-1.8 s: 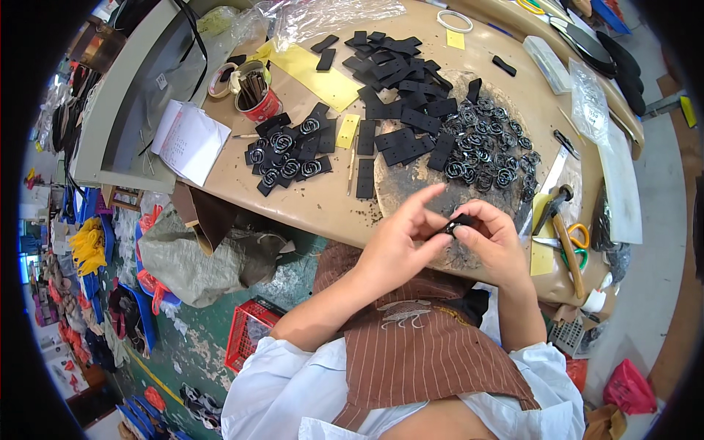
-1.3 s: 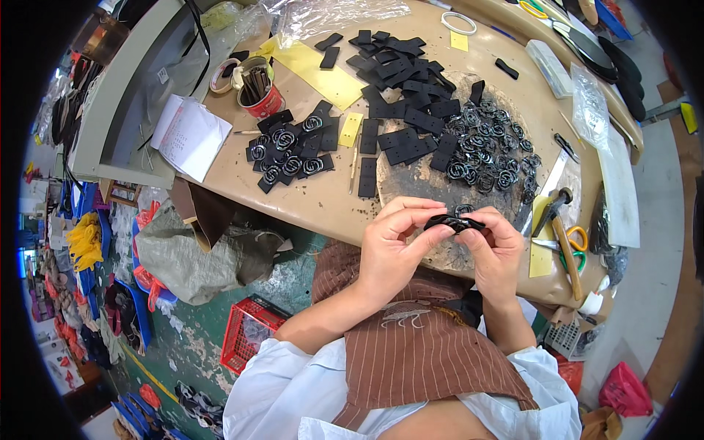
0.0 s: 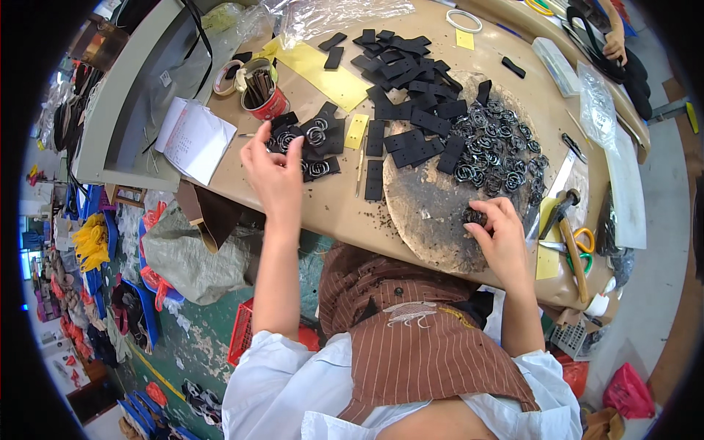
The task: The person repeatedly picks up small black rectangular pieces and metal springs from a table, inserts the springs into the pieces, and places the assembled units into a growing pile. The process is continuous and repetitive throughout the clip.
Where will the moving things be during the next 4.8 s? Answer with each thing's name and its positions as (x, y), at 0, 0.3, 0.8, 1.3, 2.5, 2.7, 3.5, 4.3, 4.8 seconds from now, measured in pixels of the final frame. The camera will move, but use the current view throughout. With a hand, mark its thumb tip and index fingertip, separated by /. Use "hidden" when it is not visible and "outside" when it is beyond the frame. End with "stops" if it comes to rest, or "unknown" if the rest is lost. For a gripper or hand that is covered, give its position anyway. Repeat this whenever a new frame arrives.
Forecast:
black rectangular piece with metal spiral: (328, 182) (287, 160) stops
metal spiral ornament: (475, 217) (461, 224) (451, 220) (448, 237) (448, 273) (447, 269) (452, 260) (449, 270) (494, 253)
left hand: (301, 144)/(277, 129) (448, 235)/(447, 211) (439, 227)/(440, 223) (441, 236)/(442, 236) (444, 263)/(444, 262) (445, 256)/(447, 255) (446, 256)/(449, 252) (446, 264)/(449, 263) (412, 160)/(412, 139)
right hand: (474, 229)/(479, 207) (466, 227)/(471, 213) (453, 233)/(460, 206) (458, 239)/(454, 215) (460, 276)/(455, 258) (459, 272)/(459, 257) (454, 251)/(459, 241) (457, 275)/(461, 259) (499, 255)/(507, 225)

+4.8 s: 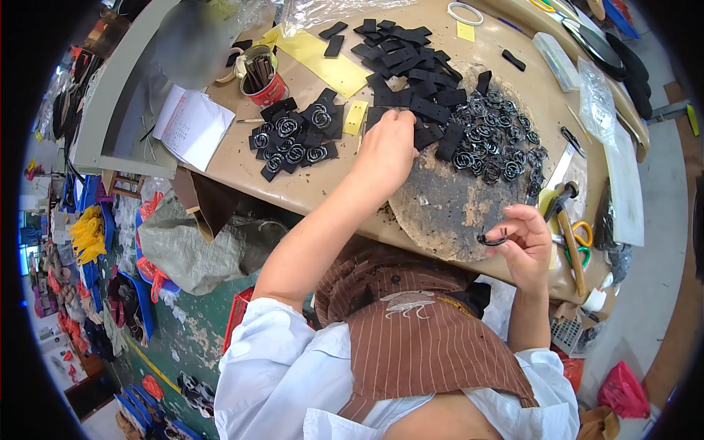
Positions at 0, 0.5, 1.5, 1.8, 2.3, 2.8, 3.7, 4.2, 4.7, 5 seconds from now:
metal spiral ornament: (493, 240) (475, 236) (473, 247) (466, 239) (460, 242) (464, 220) (452, 217) (444, 213) hidden hidden
black rectangular piece: (416, 139) (441, 174) (469, 220) (468, 221) (464, 226) (459, 215) (451, 215) (445, 208) (346, 150) (328, 140)
left hand: (411, 146)/(411, 126) (442, 175)/(438, 173) (457, 222)/(467, 208) (460, 229)/(469, 209) (455, 237)/(465, 215) (454, 220)/(452, 202) (447, 228)/(443, 214) (439, 212)/(439, 204) (335, 148)/(336, 148) (363, 149)/(345, 113)
right hand: (498, 242)/(506, 213) (483, 246)/(485, 229) (478, 253)/(486, 244) (474, 244)/(482, 234) (470, 244)/(475, 226) (463, 232)/(466, 205) (456, 227)/(458, 213) (451, 222)/(454, 213) (486, 177)/(493, 157) (492, 181)/(502, 166)

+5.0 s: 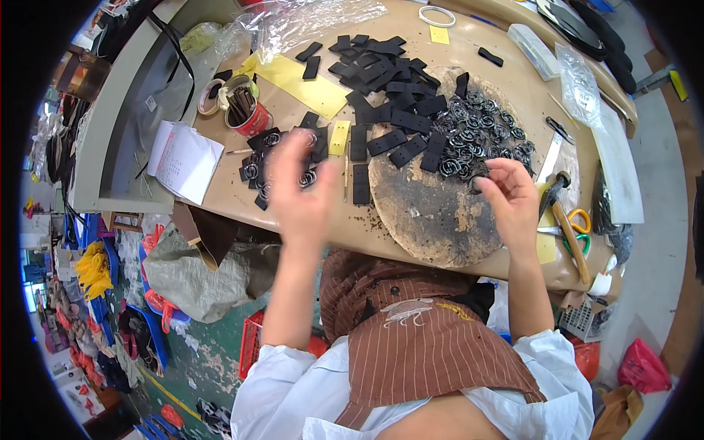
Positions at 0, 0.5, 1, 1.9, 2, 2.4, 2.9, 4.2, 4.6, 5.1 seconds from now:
black rectangular piece: (310, 168) (280, 156) stops
metal spiral ornament: (480, 183) (441, 234) (445, 242) (440, 227) (438, 233) (439, 242) (439, 258) (456, 241) stops
black rectangular piece: (386, 142) (386, 142) (386, 142) (386, 142) (386, 142) (386, 142) (386, 142) (452, 218) (450, 227) (451, 231)
left hand: (345, 172)/(322, 139) (434, 226)/(445, 213) (438, 236)/(446, 233) (427, 231)/(429, 218) (425, 232)/(429, 221) (426, 240)/(432, 228) (434, 249)/(439, 241) (439, 225)/(450, 207) (441, 232)/(450, 215) (448, 248)/(453, 216)
right hand: (478, 184)/(485, 168) (456, 235)/(453, 226) (458, 245)/(458, 223) (443, 253)/(448, 240) (451, 248)/(453, 232) (446, 241)/(446, 225) (448, 267)/(446, 245) (464, 246)/(466, 236) (459, 244)/(463, 230) (455, 240)/(452, 211)

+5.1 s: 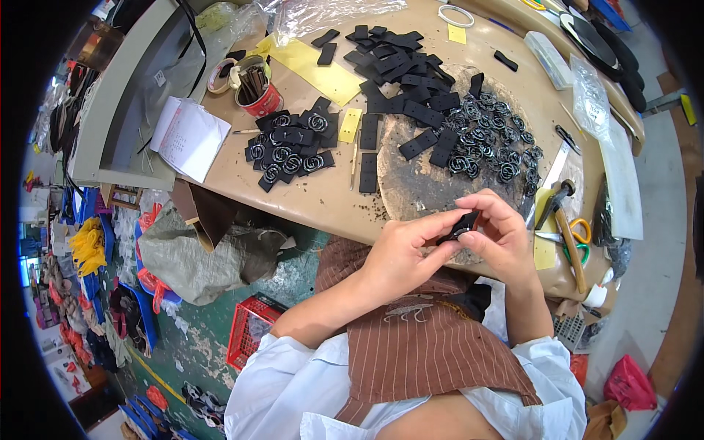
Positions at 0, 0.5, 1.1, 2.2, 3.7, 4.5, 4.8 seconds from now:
metal spiral ornament: hidden hidden hidden (473, 164) (448, 220) (445, 251) (464, 231)
left hand: (455, 242)/(463, 211) (449, 237)/(444, 199) (449, 230)/(450, 213) (317, 151)/(312, 138) (438, 223)/(433, 191) (442, 236)/(441, 210) (369, 129)/(352, 109)
right hand: (463, 235)/(462, 206) (463, 231)/(463, 214) (467, 229)/(469, 219) (467, 176)/(473, 153) (446, 248)/(459, 223) (457, 256)/(459, 244) (470, 243)/(473, 219)

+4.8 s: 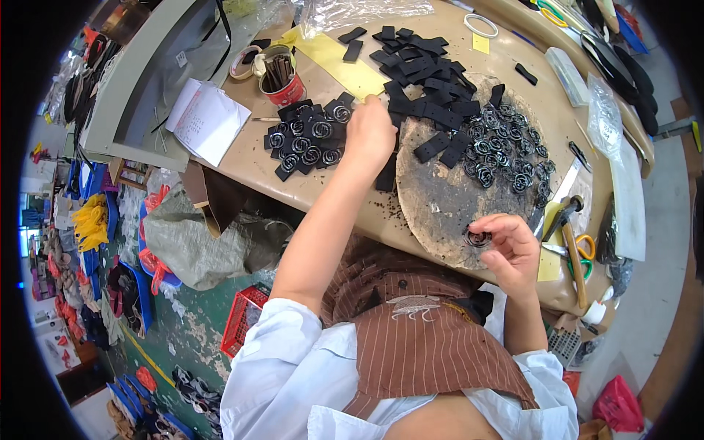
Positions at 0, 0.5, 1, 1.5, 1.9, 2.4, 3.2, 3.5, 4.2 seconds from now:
metal spiral ornament: (477, 235) (495, 246) (491, 244) (480, 236) (481, 235) (480, 221) (468, 216) (470, 212) hidden
black rectangular piece: (394, 123) (407, 124) (486, 209) (479, 224) (482, 227) (481, 219) (472, 212) (475, 208) hidden
left hand: (390, 128)/(375, 107) (419, 121)/(410, 129) (472, 224)/(478, 194) (466, 235)/(476, 212) (473, 248)/(481, 219) (472, 229)/(470, 206) (457, 219)/(462, 203) (462, 212)/(462, 199) (449, 196)/(451, 174)
right hand: (482, 248)/(487, 224) (497, 259)/(509, 240) (491, 254)/(505, 240) (481, 249)/(492, 233) (482, 246)/(491, 221) (488, 228)/(491, 213) (474, 223)/(480, 214) (473, 221)/(479, 205) (507, 214)/(509, 206)

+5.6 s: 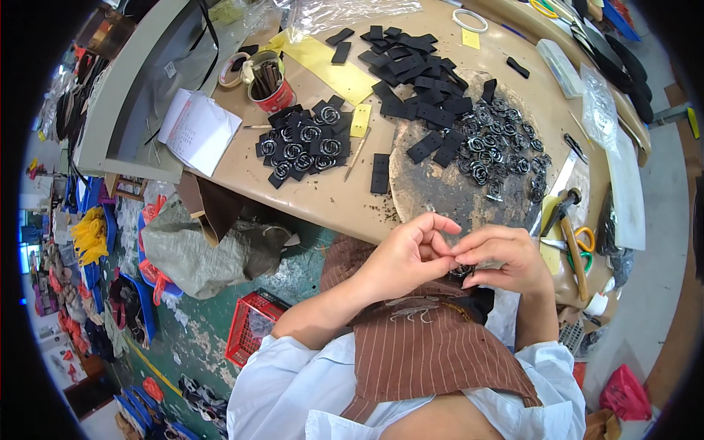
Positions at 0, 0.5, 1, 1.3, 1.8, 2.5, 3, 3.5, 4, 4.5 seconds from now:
metal spiral ornament: (462, 267) (479, 234) (483, 269) (480, 258) (474, 242) (473, 233) (477, 220) (456, 225) hidden hidden
black rectangular piece: (380, 174) (380, 167) (441, 196) (474, 215) (474, 225) (472, 231) (477, 218) (457, 223) (348, 150) hidden
metal spiral ornament: hidden hidden hidden hidden hidden hidden hidden hidden (541, 192) (475, 195)
left hand: (453, 263)/(456, 230) (376, 170)/(365, 149) (439, 191)/(441, 189) (463, 219)/(466, 200) (463, 239)/(469, 213) (465, 247)/(463, 201) (466, 226)/(466, 211) (443, 226)/(446, 205) (341, 154)/(341, 146) (458, 213)/(454, 179)
right hand: (466, 283)/(463, 260) (479, 249)/(488, 220) (481, 272)/(495, 252) unknown

